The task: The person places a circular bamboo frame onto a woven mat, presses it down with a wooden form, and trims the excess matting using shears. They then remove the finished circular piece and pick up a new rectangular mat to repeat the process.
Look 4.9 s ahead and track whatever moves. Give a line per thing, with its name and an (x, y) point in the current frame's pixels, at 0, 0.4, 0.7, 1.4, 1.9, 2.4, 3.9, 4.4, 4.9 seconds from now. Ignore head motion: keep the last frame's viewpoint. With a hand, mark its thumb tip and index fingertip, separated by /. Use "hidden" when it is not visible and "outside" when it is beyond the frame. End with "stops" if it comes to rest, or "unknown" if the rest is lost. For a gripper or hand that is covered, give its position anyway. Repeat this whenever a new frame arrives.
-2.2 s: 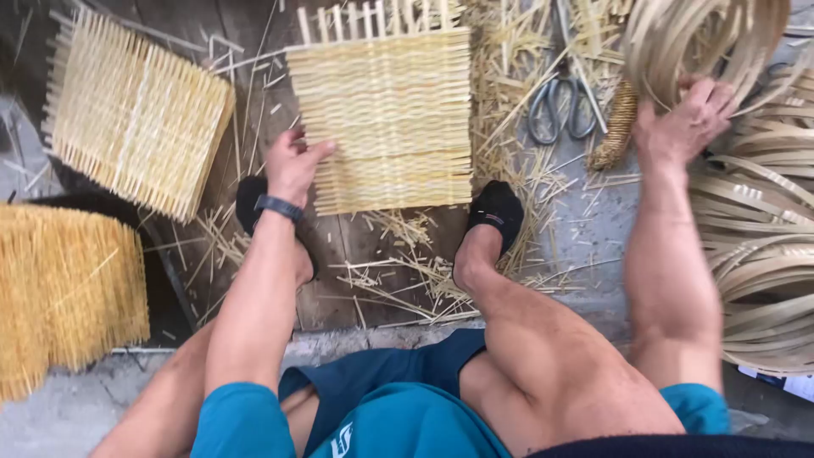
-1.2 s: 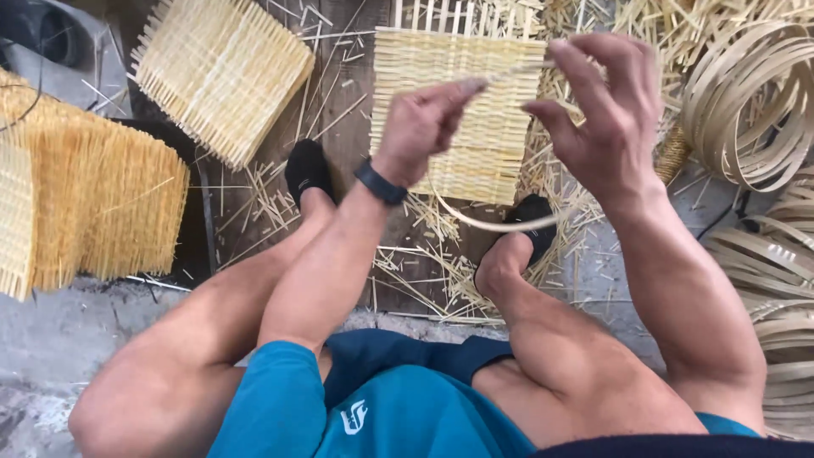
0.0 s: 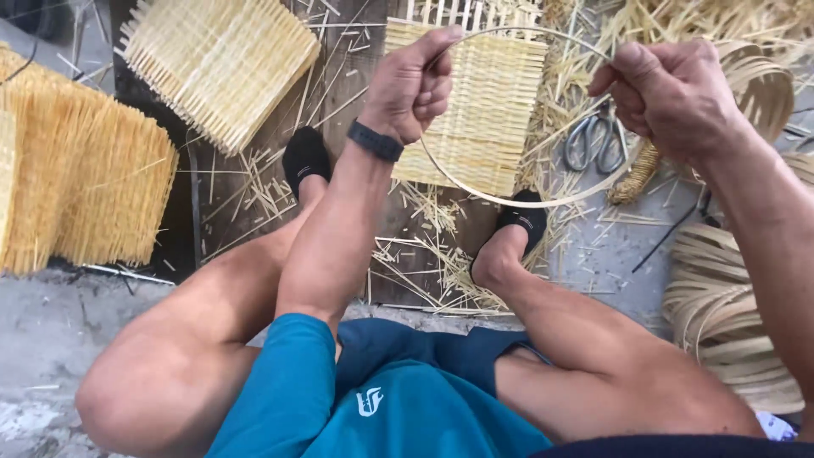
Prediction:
woven bamboo mat: (468, 102) (468, 102) (468, 102) (468, 102) (468, 102) (470, 105) (476, 116) (469, 133) (499, 144)
circular bamboo hoop: (524, 116) (469, 86) (460, 103) (462, 111) (466, 114) (468, 112) (469, 109) (449, 135) (480, 149)
round wooden form with handle: hidden hidden hidden hidden hidden hidden (468, 103) (449, 134) (480, 149)
metal shears: (600, 123) (600, 123) (600, 123) (600, 123) (600, 123) (600, 123) (600, 123) (588, 153) (555, 168)
left hand: (450, 33)/(440, 67) (388, 38)/(396, 31) (394, 90)/(392, 84) (400, 100)/(393, 95) (402, 101)/(395, 97) (464, 65)/(459, 63) (441, 160)/(463, 143) (476, 137)/(411, 98) (486, 180)/(495, 107)
right hand: (620, 40)/(601, 84) (554, 74)/(559, 67) (524, 108)/(530, 90) (529, 101)/(536, 98) (527, 109)/(531, 106) (426, 183)/(439, 125) (624, 185)/(629, 182) (574, 182)/(596, 172) (551, 186)/(578, 178)

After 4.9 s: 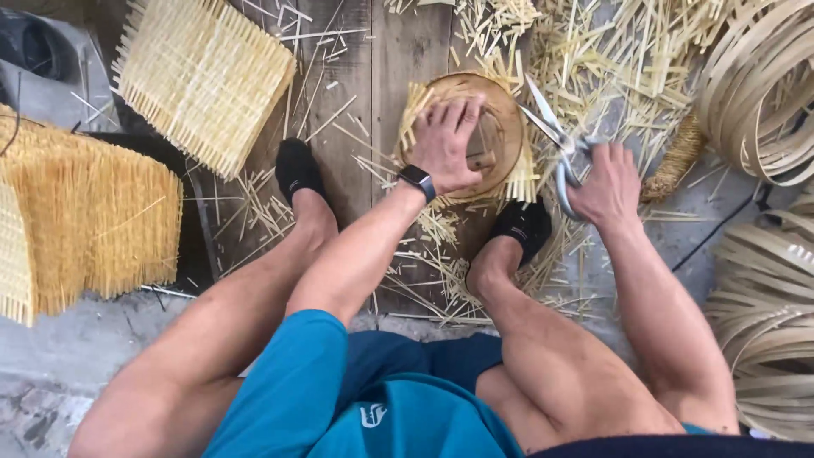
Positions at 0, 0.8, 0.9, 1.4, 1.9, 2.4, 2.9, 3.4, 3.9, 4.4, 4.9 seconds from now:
woven bamboo mat: (468, 137) (463, 132) (464, 131) (471, 134) (466, 128) (463, 125) (463, 123) (472, 121) (472, 130) (469, 134) hidden
metal shears: (562, 146) (561, 119) (562, 119) (553, 114) (547, 110) (562, 113) (558, 112) (547, 107) (540, 103) (555, 114) (564, 103)
left hand: (478, 168)/(475, 89) (487, 172)/(478, 91) (499, 156)/(457, 84) (469, 164)/(489, 92) (494, 147)/(485, 96) (476, 162)/(501, 122) (493, 159)/(474, 104) (474, 169)/(480, 90) (506, 149)/(470, 93) (487, 178)/(495, 115) (485, 182)/(507, 131)
right hand: (557, 168)/(593, 155) (572, 139)/(600, 136) (568, 139)/(598, 132) (560, 138)/(595, 113) (561, 131)/(593, 113) (575, 130)/(605, 118) (568, 131)/(598, 113) (562, 127)/(595, 107) (555, 130)/(588, 105) (575, 130)/(600, 122) (582, 121)/(602, 121)

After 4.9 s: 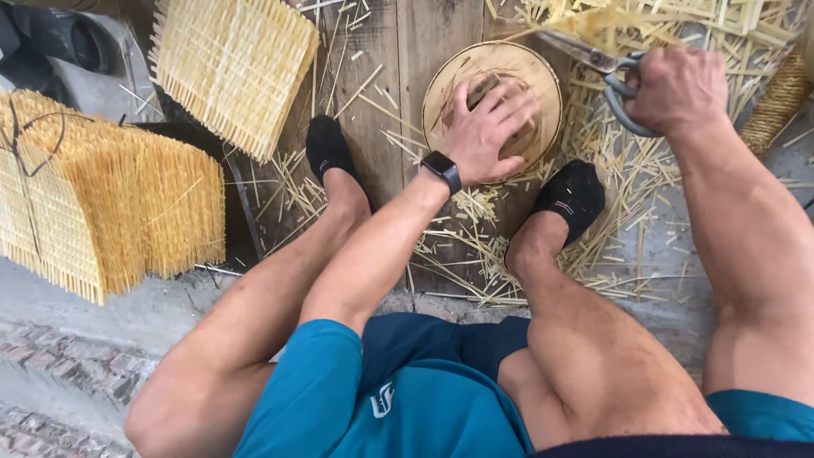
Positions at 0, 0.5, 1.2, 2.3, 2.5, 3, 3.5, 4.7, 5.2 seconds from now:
woven bamboo mat: hidden hidden hidden hidden hidden (477, 91) (469, 93) (561, 45) hidden
circular bamboo hoop: (492, 111) (492, 116) (508, 124) (511, 111) (503, 114) (490, 98) (469, 93) (561, 45) hidden
round wooden form with handle: (492, 111) (492, 116) (507, 125) (511, 110) (504, 114) (505, 98) (527, 107) (755, 99) (709, 107)
metal shears: (608, 67) (632, 63) (697, 68) stops
left hand: (512, 165)/(536, 107) (509, 159)/(525, 150) (527, 50)/(519, 45) (447, 131)/(452, 131) (458, 143)/(462, 145) (438, 109)/(455, 84) (395, 68)/(420, 74) (513, 136)/(527, 108) unknown
right hand: (631, 86)/(656, 85) (634, 95)/(664, 90) (566, 115)/(569, 115) (559, 150)/(550, 148) (549, 146)/(545, 152) (492, 142)/(564, 69) (546, 141)/(566, 106) (797, 164)/(766, 113) (729, 153)/(715, 127)

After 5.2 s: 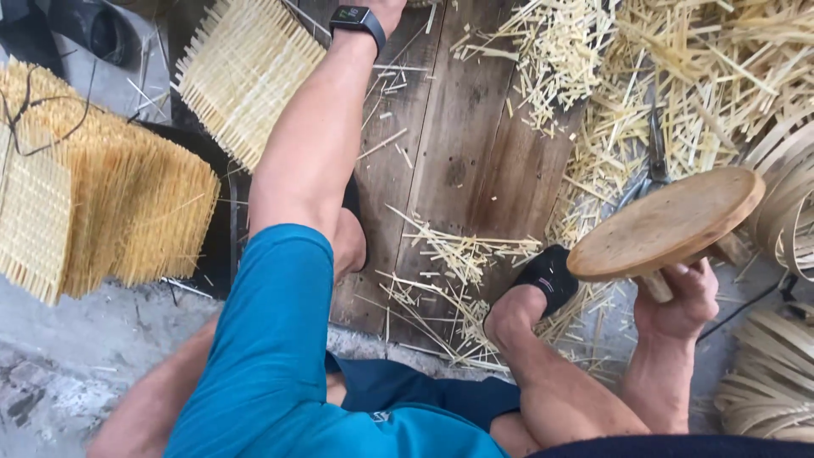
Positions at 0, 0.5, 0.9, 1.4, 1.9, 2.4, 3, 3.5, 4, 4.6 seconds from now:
round wooden form with handle: (666, 224) (632, 214) (513, 172) (519, 176) hidden hidden hidden hidden hidden hidden
woven bamboo mat: (248, 74) (248, 74) (248, 74) (264, 107) (517, 199) (511, 190) (506, 214) stops
circular bamboo hoop: hidden hidden hidden hidden hidden hidden outside (543, 236) (536, 313) (562, 195)
right hand: (683, 267)/(673, 243) (655, 259)/(641, 226) (577, 199)/(558, 185) (592, 226)/(577, 222) (581, 204)/(579, 192) (562, 203)/(583, 196) (808, 305)/(803, 297) (597, 341)/(578, 315) (544, 241)/(550, 239) (689, 219)/(646, 218)

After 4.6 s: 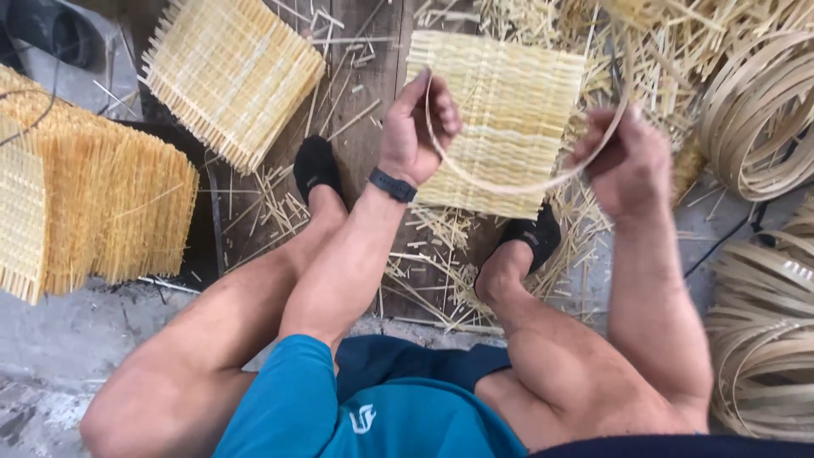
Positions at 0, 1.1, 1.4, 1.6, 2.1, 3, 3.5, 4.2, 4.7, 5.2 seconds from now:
round wooden form with handle: hidden hidden hidden hidden hidden hidden hidden (461, 110) (467, 112) (487, 131)
metal shears: (618, 126) (618, 126) (618, 126) (618, 126) (618, 126) (618, 126) (618, 126) (618, 126) (619, 143) (588, 174)
woven bamboo mat: (492, 123) (492, 123) (492, 123) (492, 123) (492, 123) (501, 100) (482, 116) (464, 125) (485, 112) (505, 128)
circular bamboo hoop: (528, 99) (482, 125) (480, 120) (480, 121) (484, 119) (496, 111) (480, 126) (474, 118) (469, 112) (490, 130)
left hand: (418, 71)/(440, 86) (418, 111)/(415, 104) (415, 105)/(412, 105) (417, 105)/(410, 104) (420, 103)/(413, 101) (484, 53)/(481, 57) (485, 57)/(476, 71) (444, 158)/(459, 138) (491, 124)/(458, 63) (492, 158)/(508, 104)
right hand: (635, 103)/(600, 114) (552, 127)/(555, 115) (549, 122)/(556, 115) (552, 120)/(557, 117) (549, 122)/(555, 117) (448, 174)/(450, 124) (509, 65)/(511, 87) (627, 193)/(630, 191) (602, 173)/(621, 160) (548, 165)/(558, 167)

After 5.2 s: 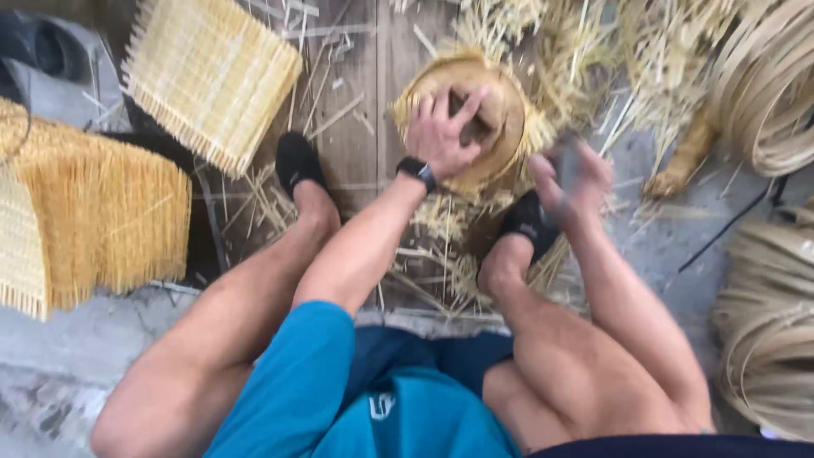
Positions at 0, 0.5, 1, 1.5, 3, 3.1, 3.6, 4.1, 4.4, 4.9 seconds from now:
round wooden form with handle: (468, 121) (460, 142) (479, 141) (472, 144) (476, 137) (469, 138) (469, 136) (470, 137) (471, 138) (469, 145)
metal shears: (566, 165) (547, 158) (558, 140) (557, 136) (550, 120) (562, 130) (567, 130) (558, 124) (565, 130) (589, 126)
woven bamboo mat: (471, 123) (457, 139) (479, 146) (465, 141) (470, 134) (466, 133) (470, 132) hidden hidden hidden
circular bamboo hoop: (468, 121) (460, 142) (479, 141) (472, 144) (476, 136) (469, 138) (469, 136) (470, 137) (471, 138) (469, 145)
left hand: (473, 149)/(483, 93) (497, 151)/(465, 98) (499, 179)/(505, 117) (486, 174)/(492, 116) (455, 180)/(497, 112) (464, 171)/(487, 114) (487, 172)/(490, 148) (501, 163)/(469, 96) (482, 179)/(493, 108) (473, 187)/(501, 125)
right hand: (529, 155)/(541, 156) (540, 172)/(578, 159) (563, 154)/(598, 137) (583, 147)/(599, 150) (561, 142)/(585, 119) (576, 145)/(589, 131) (571, 149)/(603, 142) (569, 141)/(599, 128) (573, 153)/(599, 148) (591, 142)/(609, 151)

